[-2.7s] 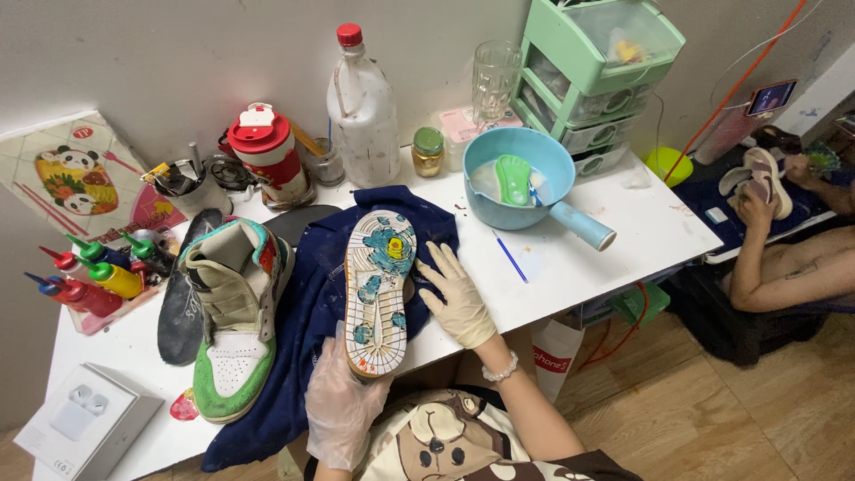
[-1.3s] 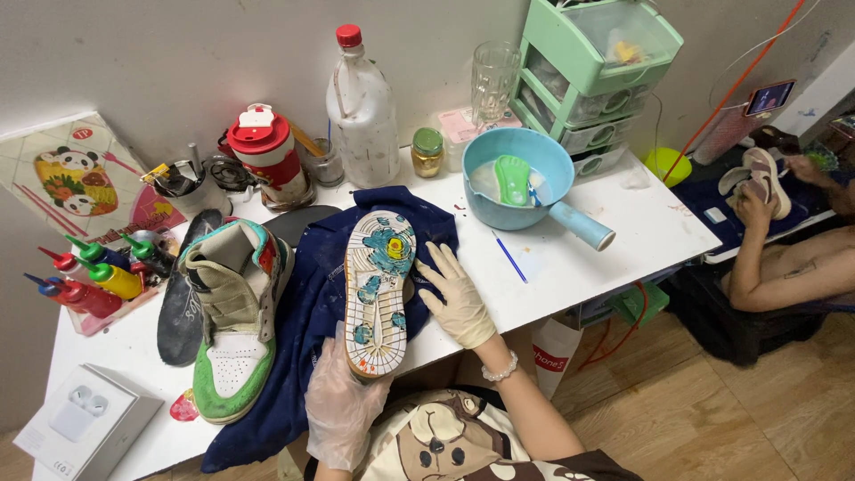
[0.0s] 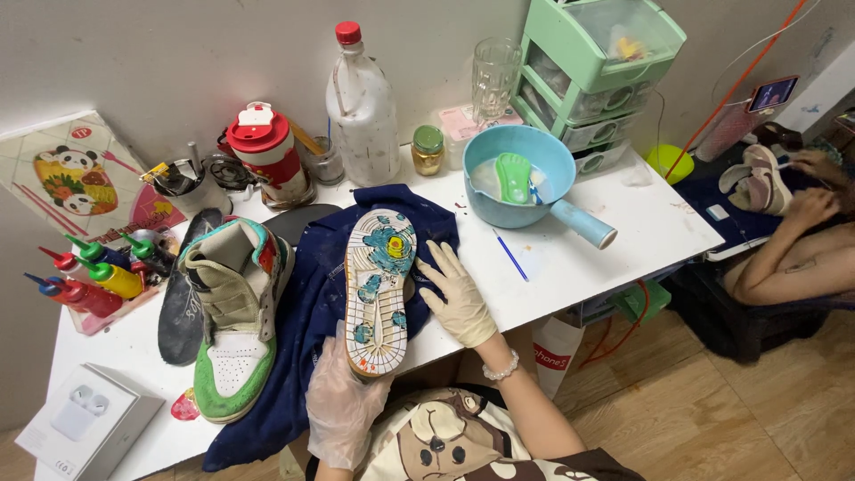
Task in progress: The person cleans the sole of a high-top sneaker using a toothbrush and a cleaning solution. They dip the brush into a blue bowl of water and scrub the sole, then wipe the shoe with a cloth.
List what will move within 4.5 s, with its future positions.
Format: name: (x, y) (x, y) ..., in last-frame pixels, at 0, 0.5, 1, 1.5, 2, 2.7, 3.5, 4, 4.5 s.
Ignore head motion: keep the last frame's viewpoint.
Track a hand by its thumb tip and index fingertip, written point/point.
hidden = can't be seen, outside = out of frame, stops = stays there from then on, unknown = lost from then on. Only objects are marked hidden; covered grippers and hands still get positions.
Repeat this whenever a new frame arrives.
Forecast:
pink and blue sneaker with gold-edged patterned sole: (378, 293) (378, 293) (378, 293) (378, 294) (379, 292) (378, 292) (378, 290) (374, 285) (352, 278)
left hand: (397, 368)/(343, 325) (395, 368)/(343, 327) (395, 367)/(344, 325) (396, 367)/(344, 326) (397, 367)/(344, 326) (397, 366)/(341, 325) (396, 362)/(343, 323) (407, 336)/(331, 309) (299, 320)/(307, 315)

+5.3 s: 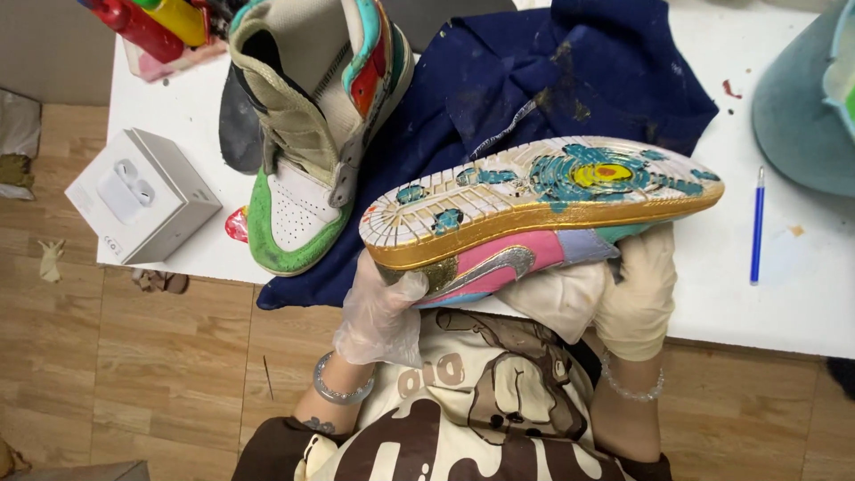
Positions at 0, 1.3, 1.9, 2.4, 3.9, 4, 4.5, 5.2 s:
pink and blue sneaker with gold-edged patterned sole: (534, 224) (524, 231) (530, 221) (524, 221) (518, 211) (521, 213) (486, 299) (489, 278)
left hand: (447, 266)/(437, 212) (428, 286)/(436, 216) (468, 274)/(448, 228) (432, 282)/(441, 218) (423, 283)/(388, 172) (469, 335)/(375, 175) (415, 332)/(332, 212) (457, 326)/(352, 206)
right hand: (585, 241)/(607, 229) (667, 312)/(639, 281) (457, 315)/(447, 288) (466, 304)/(497, 242) (480, 307)/(486, 209) (491, 271)/(494, 203) (506, 261)/(487, 225) (535, 216)/(495, 197)

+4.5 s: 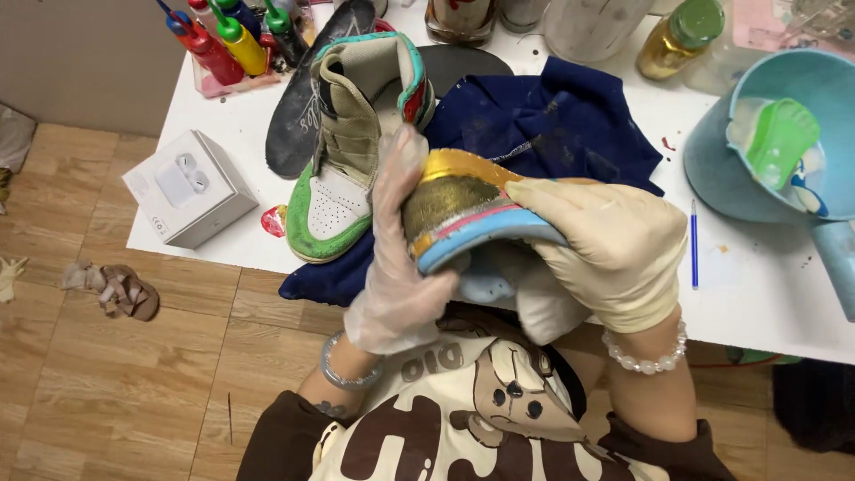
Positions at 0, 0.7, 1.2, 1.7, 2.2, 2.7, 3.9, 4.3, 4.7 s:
pink and blue sneaker with gold-edged patterned sole: (514, 234) (508, 238) (495, 234) (501, 231) (485, 223) stops
left hand: (457, 266)/(420, 158) (483, 273)/(415, 173) (448, 255)/(385, 162) (450, 249)/(384, 157) (443, 247)/(378, 169) (456, 250)/(390, 168) (441, 240)/(381, 170) (433, 249)/(386, 172) (443, 247)/(385, 172)
right hand: (528, 209)/(514, 186) (539, 199)/(512, 180) (455, 176)/(465, 170) (444, 202)/(454, 158) (458, 199)/(472, 142) (437, 221)/(466, 119) (408, 323)/(418, 216) (414, 314)/(425, 227) (424, 296)/(476, 251)

